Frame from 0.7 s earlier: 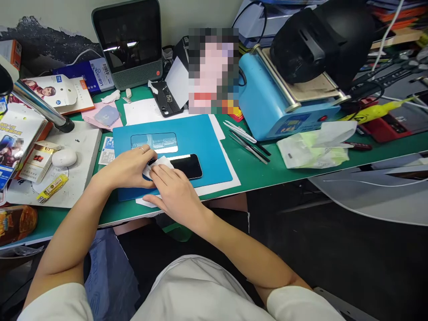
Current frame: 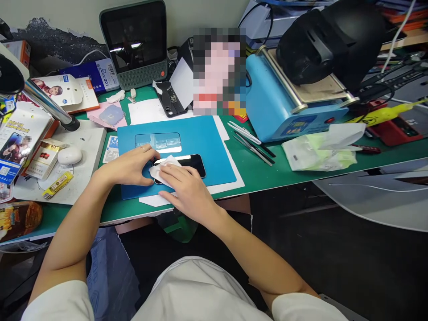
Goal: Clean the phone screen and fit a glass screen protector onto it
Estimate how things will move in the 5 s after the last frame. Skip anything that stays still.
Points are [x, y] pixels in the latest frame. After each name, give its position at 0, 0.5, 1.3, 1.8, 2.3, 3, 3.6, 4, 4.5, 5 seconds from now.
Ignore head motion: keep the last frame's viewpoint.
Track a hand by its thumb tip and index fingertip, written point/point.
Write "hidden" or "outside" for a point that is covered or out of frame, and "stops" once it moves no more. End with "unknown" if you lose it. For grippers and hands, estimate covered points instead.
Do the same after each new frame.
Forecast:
white cleaning wipe: [165, 169] [165, 173] [164, 173] [162, 177] [163, 175] [185, 168] [192, 162] [193, 164] [190, 162] [188, 167]
left hand: [152, 181]/[158, 163] [153, 181]/[158, 163] [157, 183]/[158, 163] [157, 183]/[158, 163] [155, 183]/[157, 164] [155, 183]/[157, 162] [157, 181]/[157, 161] stops
right hand: [156, 188]/[153, 173] [161, 194]/[158, 182] [160, 178]/[163, 181] [159, 177]/[165, 183] [160, 174]/[166, 181] [179, 181]/[176, 175] [182, 182]/[187, 162] [181, 180]/[185, 161] [177, 179]/[183, 160] [175, 180]/[178, 164]

